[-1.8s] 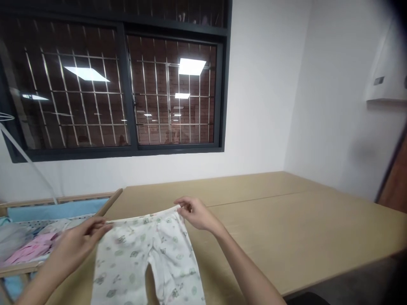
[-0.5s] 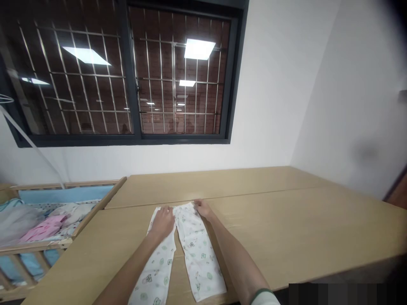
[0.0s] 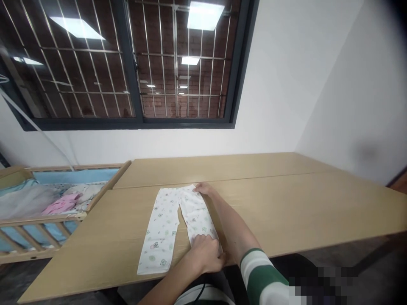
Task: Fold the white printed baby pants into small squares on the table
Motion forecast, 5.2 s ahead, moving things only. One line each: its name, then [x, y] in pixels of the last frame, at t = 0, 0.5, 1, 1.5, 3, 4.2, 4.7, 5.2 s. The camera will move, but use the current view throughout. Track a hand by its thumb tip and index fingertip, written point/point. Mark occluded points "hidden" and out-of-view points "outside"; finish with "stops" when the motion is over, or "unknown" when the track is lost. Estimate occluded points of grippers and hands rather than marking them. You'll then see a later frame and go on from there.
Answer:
white printed baby pants: [177, 223] [177, 224] [164, 225] [161, 231] [170, 229] [179, 232] [181, 216] [181, 212]
left hand: [228, 253]/[215, 252] [214, 248]/[214, 257] [164, 255]/[164, 271] [136, 269]/[133, 280] [182, 278]/[181, 256] [164, 277]/[175, 275] [170, 209]/[170, 204] [174, 194]/[175, 191]
right hand: [193, 191]/[196, 190] [189, 185]/[193, 187] [165, 189]/[167, 190] [156, 192]/[158, 195] [162, 198]/[163, 189] [196, 271]/[182, 268] [188, 209]/[189, 210] [187, 196]/[189, 192]

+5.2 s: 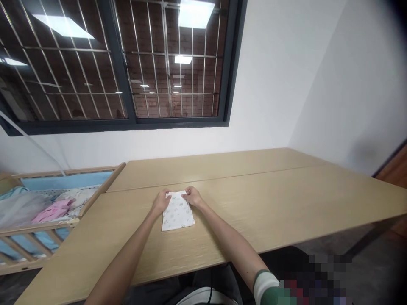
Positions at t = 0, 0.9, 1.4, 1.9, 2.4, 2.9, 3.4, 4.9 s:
left hand: [170, 194]/[171, 191] [185, 238]/[179, 229] [184, 238]/[179, 224] [169, 231]/[173, 228] [167, 220]/[169, 224] [166, 208]/[164, 213] [165, 208]/[163, 210] [176, 214]/[169, 200]
right hand: [183, 195]/[185, 191] [167, 228]/[159, 221] [170, 206]/[165, 197] [179, 204]/[176, 200] [188, 224]/[182, 220] [184, 204]/[185, 202] [186, 201]/[191, 194] [183, 204]/[186, 192]

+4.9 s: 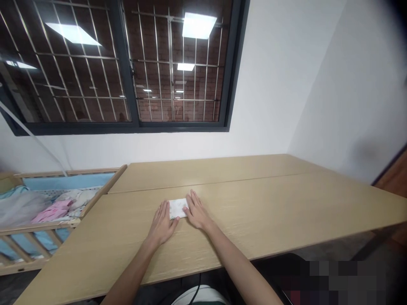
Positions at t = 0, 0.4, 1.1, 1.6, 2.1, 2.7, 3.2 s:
left hand: [177, 217]/[169, 202] [177, 220]/[175, 206] [167, 206]/[168, 204] [172, 216]/[171, 206] [172, 215]/[174, 211] [192, 236]/[184, 224] [189, 235]/[182, 222]
right hand: [184, 207]/[187, 195] [186, 218]/[183, 200] [184, 207]/[188, 193] [186, 202]/[192, 196] [186, 204]/[186, 198] [171, 227]/[164, 221] [176, 209]/[173, 199]

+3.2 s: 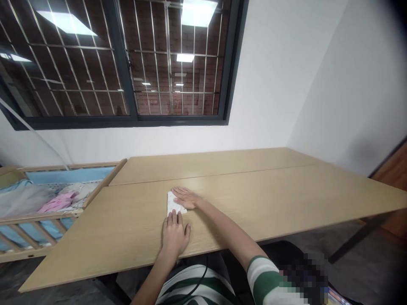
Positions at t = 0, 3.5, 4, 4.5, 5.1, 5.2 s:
white printed baby pants: [176, 204] [169, 218] [176, 224] [175, 214] stops
left hand: [186, 223]/[180, 212] [141, 182]/[140, 181] [163, 198]/[162, 193] [171, 191]/[170, 188] [209, 237]/[206, 240] [207, 235]/[205, 241]
right hand: [174, 200]/[172, 190] [181, 173]/[180, 171] [190, 191]/[188, 193] [190, 182]/[190, 176] [190, 185]/[192, 182] [190, 185]/[192, 181]

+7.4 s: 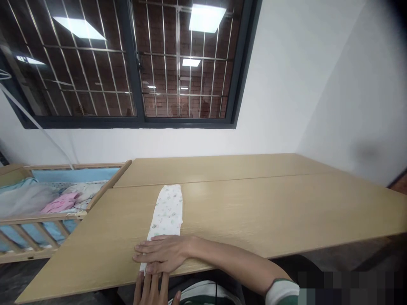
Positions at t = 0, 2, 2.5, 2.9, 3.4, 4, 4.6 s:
white printed baby pants: [166, 221] [181, 225] [185, 228] [183, 210] [184, 209] [181, 207] [181, 211]
right hand: [146, 273]/[131, 257] [193, 276]/[187, 255] [200, 257]/[191, 256] [190, 190]/[190, 183] [185, 193]/[185, 184] [172, 222]/[165, 213] [183, 198]/[179, 191]

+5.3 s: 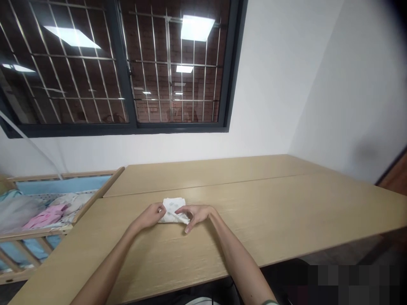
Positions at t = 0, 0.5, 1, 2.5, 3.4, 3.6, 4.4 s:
white printed baby pants: [174, 211] [175, 207] [174, 208] [173, 207] [174, 204] [176, 203] [175, 212]
left hand: [167, 208]/[165, 213] [168, 209]/[167, 211] [164, 211]/[162, 215] [174, 212]/[167, 200] [171, 213]/[170, 203] [170, 207]/[171, 205] [169, 214]/[167, 205]
right hand: [186, 232]/[176, 214] [180, 201]/[180, 204] [183, 200]/[186, 197] [177, 207]/[176, 197] [185, 209]/[178, 201] [184, 203]/[182, 197] [181, 203]/[186, 197]

